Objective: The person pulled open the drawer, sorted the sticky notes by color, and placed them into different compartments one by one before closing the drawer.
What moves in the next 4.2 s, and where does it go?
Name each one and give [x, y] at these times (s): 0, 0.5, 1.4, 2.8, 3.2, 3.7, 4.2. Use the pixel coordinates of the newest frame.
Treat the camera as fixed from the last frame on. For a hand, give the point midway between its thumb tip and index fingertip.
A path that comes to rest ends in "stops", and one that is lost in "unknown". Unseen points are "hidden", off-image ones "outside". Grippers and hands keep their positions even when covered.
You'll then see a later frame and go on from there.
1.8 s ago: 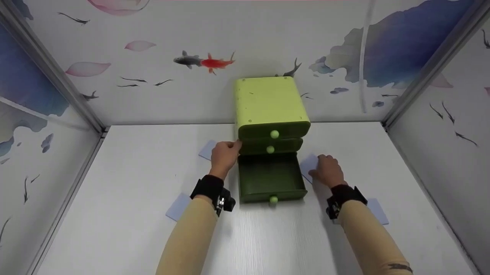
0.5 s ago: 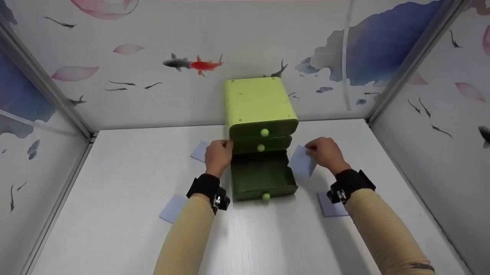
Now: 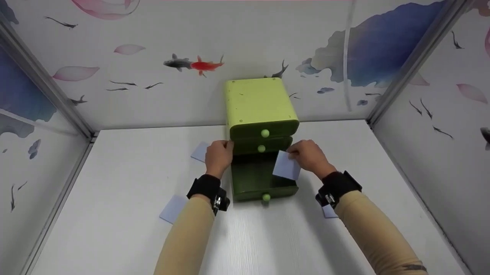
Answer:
light blue sticky note pad: [287, 166] [279, 173] [274, 181] stops
right hand: [292, 155] [280, 163] [279, 176] [287, 163] [305, 165] [320, 188] [326, 203]

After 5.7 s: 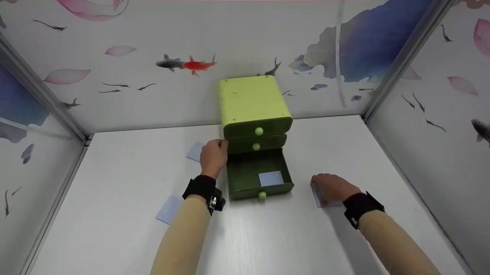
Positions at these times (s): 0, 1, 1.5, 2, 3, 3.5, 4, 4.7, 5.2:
light blue sticky note pad: [326, 196] [321, 186] [318, 171] [297, 164] [251, 176] [244, 180] stops
right hand: [320, 194] [315, 175] [311, 161] [293, 154] [248, 168] [244, 174] [244, 177] [245, 178] [250, 177]

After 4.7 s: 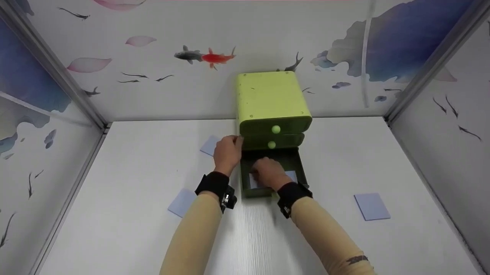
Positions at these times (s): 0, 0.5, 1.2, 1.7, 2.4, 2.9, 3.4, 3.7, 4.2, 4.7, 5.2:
light blue sticky note pad: [372, 206] [372, 206] [372, 206] [372, 206] [372, 206] [371, 208] [369, 209] [365, 206] [359, 203] [355, 200] [349, 195]
right hand: [259, 176] [264, 175] [277, 171] [308, 166] [359, 189] [369, 203] [368, 208] [366, 204] [359, 202] [359, 191] [354, 180]

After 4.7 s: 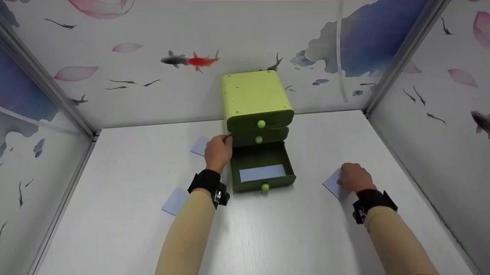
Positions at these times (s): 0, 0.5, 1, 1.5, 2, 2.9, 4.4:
light blue sticky note pad: [337, 184] [332, 180] [320, 168] [311, 157] [288, 153] [274, 169] [274, 171]
right hand: [342, 179] [337, 168] [325, 155] [313, 144] [289, 142] [272, 162] [280, 156]

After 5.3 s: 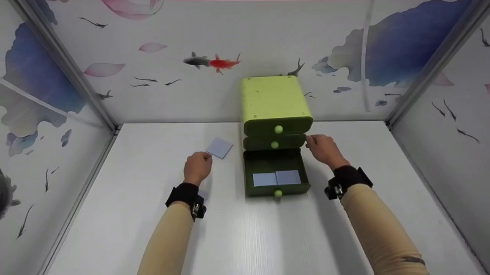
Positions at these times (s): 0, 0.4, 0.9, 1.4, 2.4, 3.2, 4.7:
light blue sticky note pad: [220, 148] [220, 148] [220, 148] [221, 150] [224, 167] [223, 175] [221, 179]
left hand: [215, 158] [216, 162] [230, 161] [229, 164] [230, 169] [230, 178] [226, 169]

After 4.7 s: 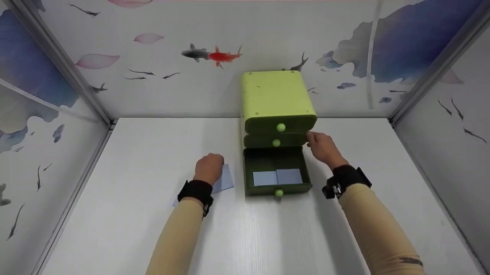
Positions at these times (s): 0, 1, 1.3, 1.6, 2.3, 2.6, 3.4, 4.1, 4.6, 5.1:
light blue sticky note pad: [221, 179] [229, 170] [237, 169] [249, 166] [266, 173] [267, 174] [267, 177] stops
left hand: [225, 167] [234, 156] [242, 154] [254, 153] [271, 160] [271, 164] [269, 171] [265, 167] [239, 163] [196, 182]

